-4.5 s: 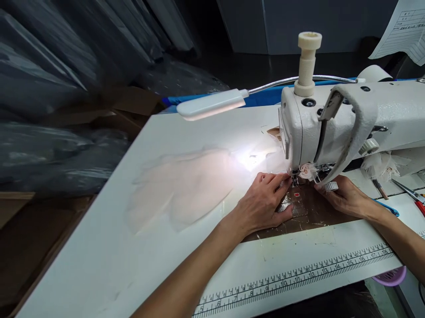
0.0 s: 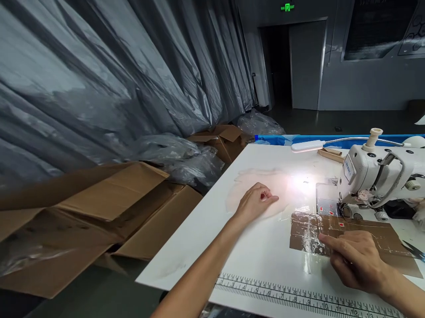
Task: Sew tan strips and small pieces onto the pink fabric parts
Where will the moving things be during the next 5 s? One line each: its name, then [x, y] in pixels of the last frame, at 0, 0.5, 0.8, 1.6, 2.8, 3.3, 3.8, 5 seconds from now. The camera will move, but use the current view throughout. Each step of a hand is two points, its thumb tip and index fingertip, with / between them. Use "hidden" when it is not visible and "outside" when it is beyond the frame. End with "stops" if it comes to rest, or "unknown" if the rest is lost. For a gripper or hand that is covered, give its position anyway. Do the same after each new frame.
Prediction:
sheer pale pink fabric piece: [269, 196] [271, 195] [268, 194] [302, 263] [326, 229] [333, 231] [343, 236] [354, 237]
bundle of tan strips: [331, 155] [331, 155] [331, 155] [331, 155] [340, 150] [331, 146] [323, 143] [323, 143]
left hand: [276, 197]/[269, 202] [273, 196]/[269, 204] [262, 185]/[260, 191] [282, 228]/[280, 232] [331, 163]/[334, 161] unknown
right hand: [335, 248]/[316, 237] [297, 213]/[287, 202] [286, 217]/[278, 204] [296, 299]/[284, 274] [341, 233]/[341, 242] [340, 236]/[343, 245] [344, 242]/[344, 240] [351, 228]/[352, 230]

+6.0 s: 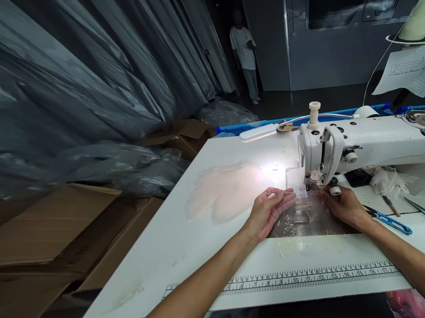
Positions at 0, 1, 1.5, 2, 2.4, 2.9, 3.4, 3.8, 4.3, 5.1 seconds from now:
sheer pale pink fabric piece: [302, 212] [304, 213] [304, 214] [308, 214] [312, 213] [316, 212] [304, 214] [296, 214] stops
left hand: [286, 192]/[279, 194] [287, 193]/[282, 190] [268, 161]/[270, 160] [275, 156]/[276, 154] [298, 226]/[304, 207] [308, 243]/[313, 207] [299, 215]/[297, 201] [293, 218]/[287, 200] [295, 218]/[288, 200] [295, 213]/[286, 199]

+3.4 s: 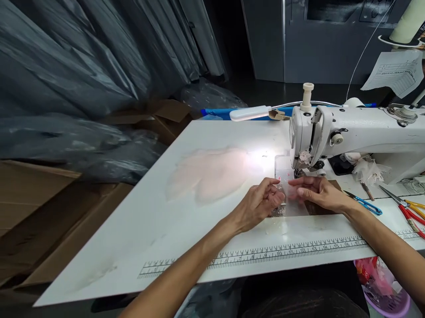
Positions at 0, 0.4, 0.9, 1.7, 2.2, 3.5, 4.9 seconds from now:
left hand: [284, 195]/[283, 185] [279, 199]/[274, 184] [280, 200]/[274, 184] [281, 195]/[273, 184] [281, 197]/[274, 185] [291, 193]/[291, 192] [291, 188]/[294, 177]
right hand: [293, 189]/[288, 185] [299, 197]/[287, 194] [300, 196]/[287, 193] [305, 195]/[292, 193] [307, 199]/[293, 199] [307, 204]/[294, 206] [305, 197]/[293, 190]

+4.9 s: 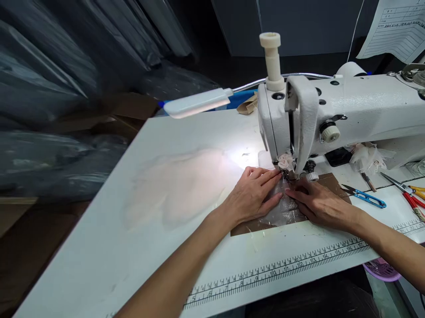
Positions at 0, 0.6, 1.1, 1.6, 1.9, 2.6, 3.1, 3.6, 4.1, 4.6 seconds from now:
left hand: [281, 192]/[284, 176] [282, 196]/[285, 177] [282, 198]/[286, 177] [282, 197]/[287, 177] [283, 197]/[286, 178] [283, 197]/[285, 179] [284, 198]/[283, 181] [284, 197]/[284, 182] [285, 199]/[286, 193] [284, 204]/[285, 190]
right hand: [298, 200]/[283, 194] [299, 200]/[284, 195] [303, 188]/[289, 185] [306, 183]/[293, 181] [299, 201]/[284, 197] [298, 200]/[284, 197] [298, 200]/[284, 197] [298, 199]/[284, 196] [298, 200]/[285, 196] [297, 200]/[283, 192]

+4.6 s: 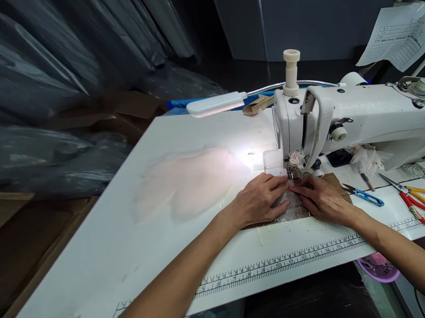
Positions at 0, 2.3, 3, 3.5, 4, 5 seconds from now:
sheer pale pink fabric piece: [284, 191] [281, 189] [284, 186] [284, 186] [284, 186] [281, 179]
left hand: [288, 200]/[290, 188] [289, 199]/[290, 202] [291, 201]/[294, 202] [291, 201]/[291, 202] [291, 202]/[290, 203] [282, 213]/[292, 204]
right hand: [301, 196]/[288, 189] [325, 208]/[310, 203] [305, 183]/[293, 182] [303, 188]/[289, 185] [303, 188]/[289, 185] [300, 192]/[288, 184]

